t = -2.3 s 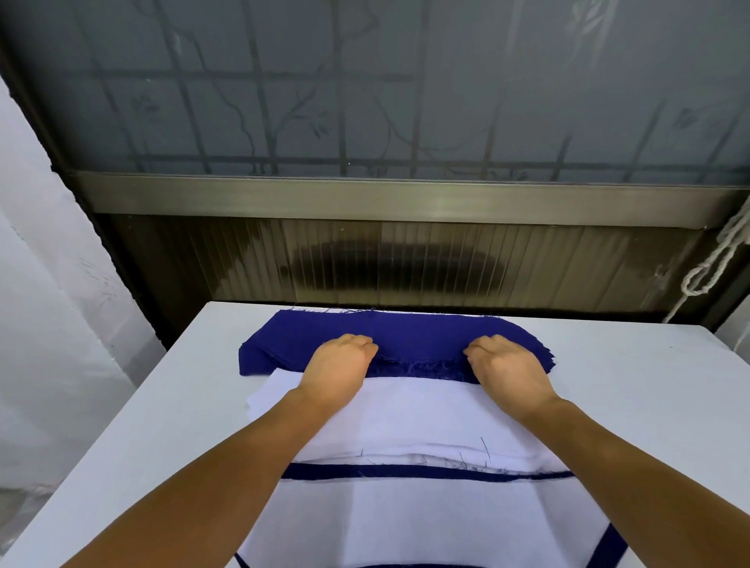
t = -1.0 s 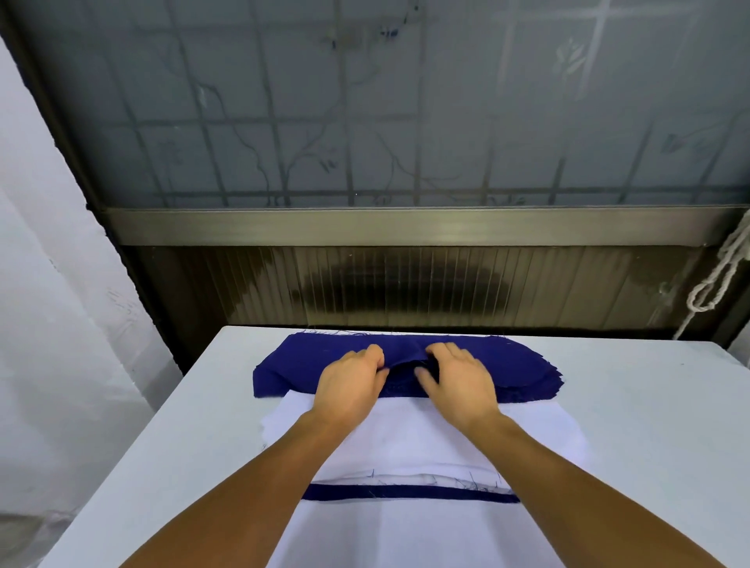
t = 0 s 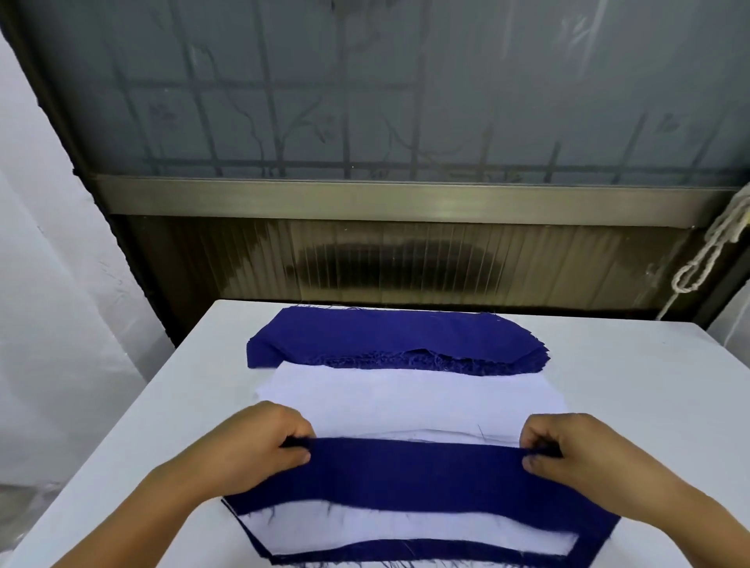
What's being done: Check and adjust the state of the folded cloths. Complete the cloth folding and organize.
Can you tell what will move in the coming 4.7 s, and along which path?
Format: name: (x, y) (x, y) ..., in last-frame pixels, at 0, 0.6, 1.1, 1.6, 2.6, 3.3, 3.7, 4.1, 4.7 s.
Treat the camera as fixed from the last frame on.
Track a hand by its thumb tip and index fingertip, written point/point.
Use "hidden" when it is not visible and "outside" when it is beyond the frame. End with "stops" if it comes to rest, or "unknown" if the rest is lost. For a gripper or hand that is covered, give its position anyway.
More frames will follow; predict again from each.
dark blue fabric piece: (416, 474) (416, 490) (416, 488) (413, 496) stops
white fabric piece: (412, 401) (412, 401) (412, 401) (412, 401) (412, 401) (414, 396) (417, 397) (421, 453) (421, 484)
left hand: (311, 447)/(313, 453) (309, 499)/(316, 510) (307, 507)/(314, 514) (341, 520)/(333, 514) (362, 451)/(364, 421) (356, 430)/(360, 428) (339, 429)/(341, 435) (317, 424)/(318, 435) (311, 517)/(314, 525)
right hand: (523, 458)/(534, 464) (561, 559)/(537, 527) (555, 539)/(538, 533) (504, 518)/(514, 520) (497, 451)/(492, 426) (507, 432)/(502, 431) (522, 432)/(511, 438) (531, 444)/(528, 451) (547, 494)/(524, 501)

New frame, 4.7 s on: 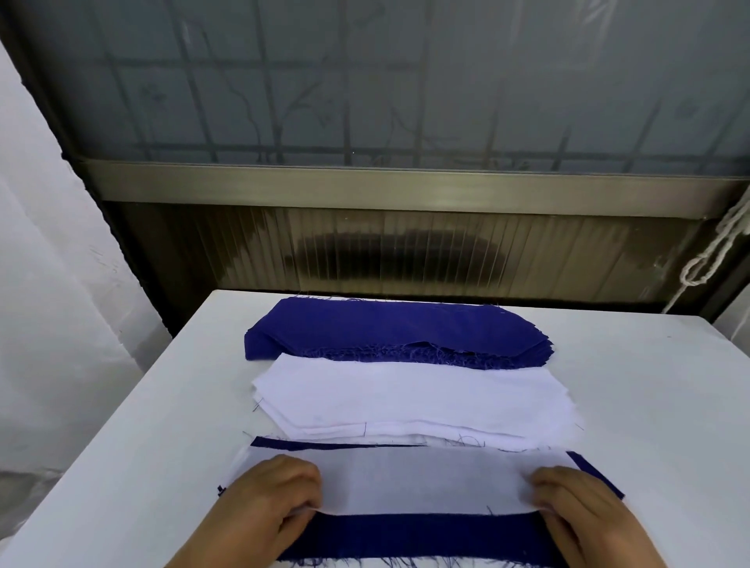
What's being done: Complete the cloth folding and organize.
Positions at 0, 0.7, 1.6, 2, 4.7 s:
white fabric piece: (416, 396) (416, 396) (416, 396) (422, 396) (427, 490)
left hand: (309, 512)/(312, 520) (326, 532)/(327, 525) (371, 411)/(373, 377) (355, 446)/(363, 434) (351, 503)/(351, 498)
right hand: (551, 491)/(527, 497) (538, 507)/(526, 504) (490, 424)/(479, 397) (498, 436)/(493, 426) (548, 495)/(536, 517)

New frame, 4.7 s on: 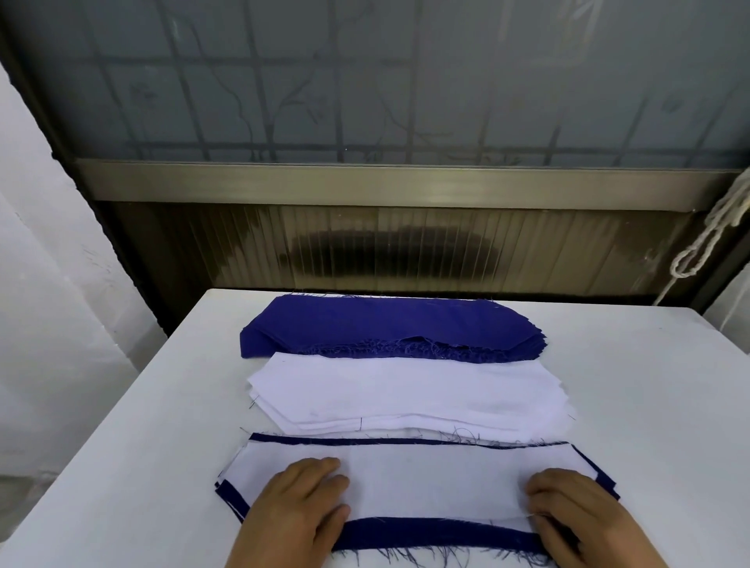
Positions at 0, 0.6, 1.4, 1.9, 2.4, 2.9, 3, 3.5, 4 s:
dark blue fabric piece: (396, 320) (396, 320) (396, 320) (401, 320) (409, 328) (415, 444) (415, 403) (416, 476) (415, 484)
left hand: (348, 496)/(348, 493) (333, 487)/(328, 487) (357, 345)/(356, 314) (340, 335)/(342, 341) (329, 342)/(337, 337) (303, 414)/(315, 413) (289, 388)/(301, 385) (299, 505)/(304, 506) (282, 519)/(290, 512)
right hand: (540, 484)/(529, 506) (532, 494)/(530, 493) (479, 346)/(471, 331) (486, 333)/(477, 331) (505, 343)/(494, 338) (531, 419)/(529, 435) (544, 401)/(530, 405) (555, 488)/(529, 478) (595, 527)/(558, 493)

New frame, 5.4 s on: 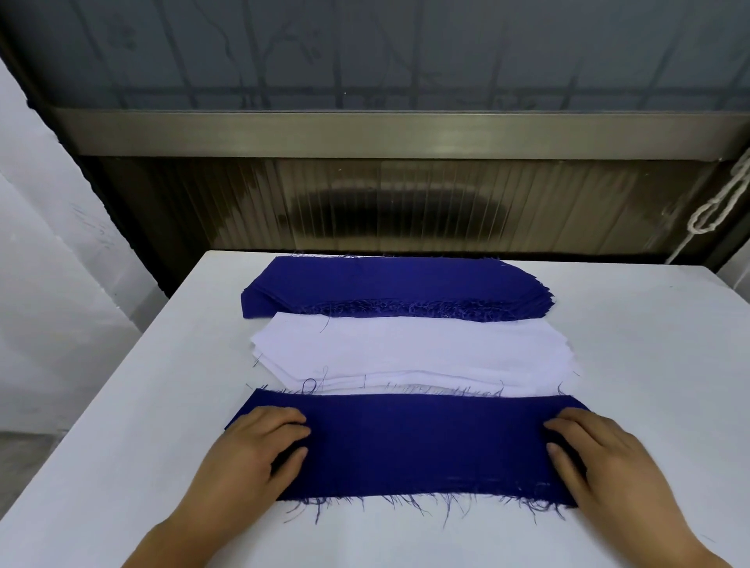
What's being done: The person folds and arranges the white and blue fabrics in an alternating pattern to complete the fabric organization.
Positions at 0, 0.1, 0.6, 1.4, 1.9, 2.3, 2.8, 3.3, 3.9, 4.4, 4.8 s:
dark blue fabric piece: (398, 280) (398, 280) (398, 280) (398, 280) (398, 280) (398, 280) (403, 282) (410, 279) (424, 392) (423, 407) (421, 444)
left hand: (306, 442)/(310, 437) (295, 437)/(292, 440) (362, 373)/(362, 336) (350, 381)/(359, 369) (358, 365)/(351, 355) (352, 290)/(355, 266) (339, 315)/(347, 310) (350, 305)/(350, 306) (310, 370)/(321, 372) (304, 434)/(304, 434) (302, 453)/(306, 460)
right hand: (559, 444)/(555, 434) (576, 440)/(572, 432) (494, 385)/(489, 354) (502, 378)/(496, 370) (496, 359)/(496, 355) (484, 297)/(476, 278) (495, 315)/(485, 306) (486, 304)/(483, 300) (543, 386)/(539, 397) (555, 422)/(537, 422) (554, 445)/(537, 446)

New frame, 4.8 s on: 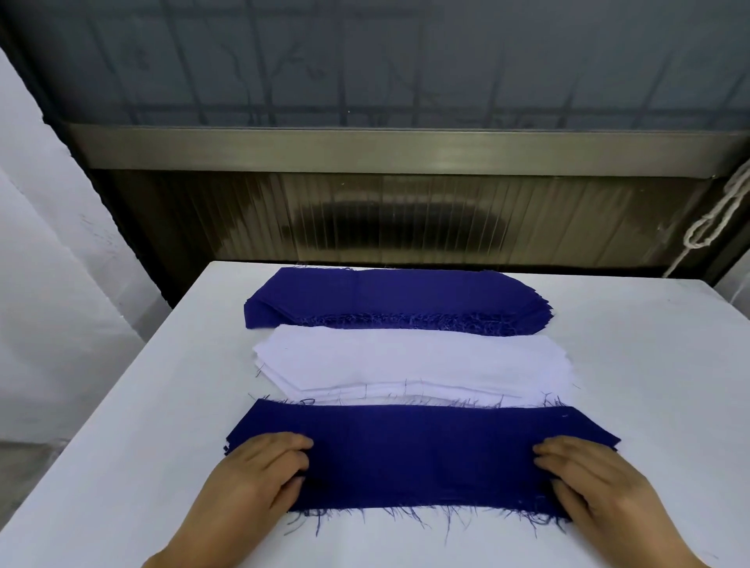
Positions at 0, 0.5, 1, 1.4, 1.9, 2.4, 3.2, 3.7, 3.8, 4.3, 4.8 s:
dark blue fabric piece: (422, 454) (423, 457) (422, 456) (421, 494) stops
white fabric piece: (415, 358) (415, 358) (415, 358) (415, 358) (418, 359) (419, 357) (423, 396) (423, 437) (424, 438) (423, 448) (424, 449)
left hand: (304, 464)/(307, 471) (304, 489)/(295, 485) (331, 448)/(332, 450) (333, 400)/(335, 378) (359, 394)/(368, 371) (356, 373)/(362, 371) (307, 369)/(320, 371) (298, 457)/(318, 458) (302, 458)/(318, 460) (309, 463)/(319, 473) (359, 450)/(346, 460)
right hand: (554, 457)/(537, 458) (535, 481)/(530, 474) (510, 451)/(513, 449) (514, 401)/(508, 384) (493, 389)/(486, 375) (498, 386)/(491, 382) (544, 389)/(534, 394) (542, 452)/(532, 455) (544, 449)/(534, 455) (556, 461)/(540, 473) (500, 449)/(498, 452)

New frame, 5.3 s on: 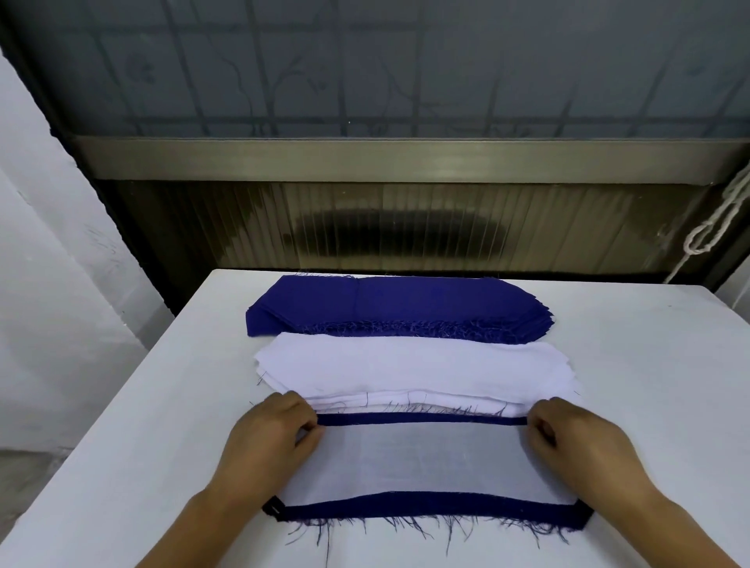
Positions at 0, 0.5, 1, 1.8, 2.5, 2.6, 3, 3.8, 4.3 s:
white fabric piece: (417, 367) (417, 367) (419, 366) (419, 362) (419, 352) (420, 352) (417, 463) (422, 454) (421, 456)
left hand: (310, 437)/(309, 438) (350, 400)/(354, 375) (351, 388)/(356, 382) (346, 384)/(351, 380) (326, 357)/(333, 350) (325, 355)/(332, 349) (302, 427)/(308, 435) (294, 471)/(308, 471) (325, 475)/(310, 478)
right hand: (539, 441)/(546, 443) (495, 402)/(488, 383) (496, 388)/(492, 386) (500, 381)/(490, 385) (506, 359)/(499, 359) (514, 354)/(506, 355) (540, 441)/(524, 445) (546, 463)/(532, 467) (530, 478)/(522, 474)

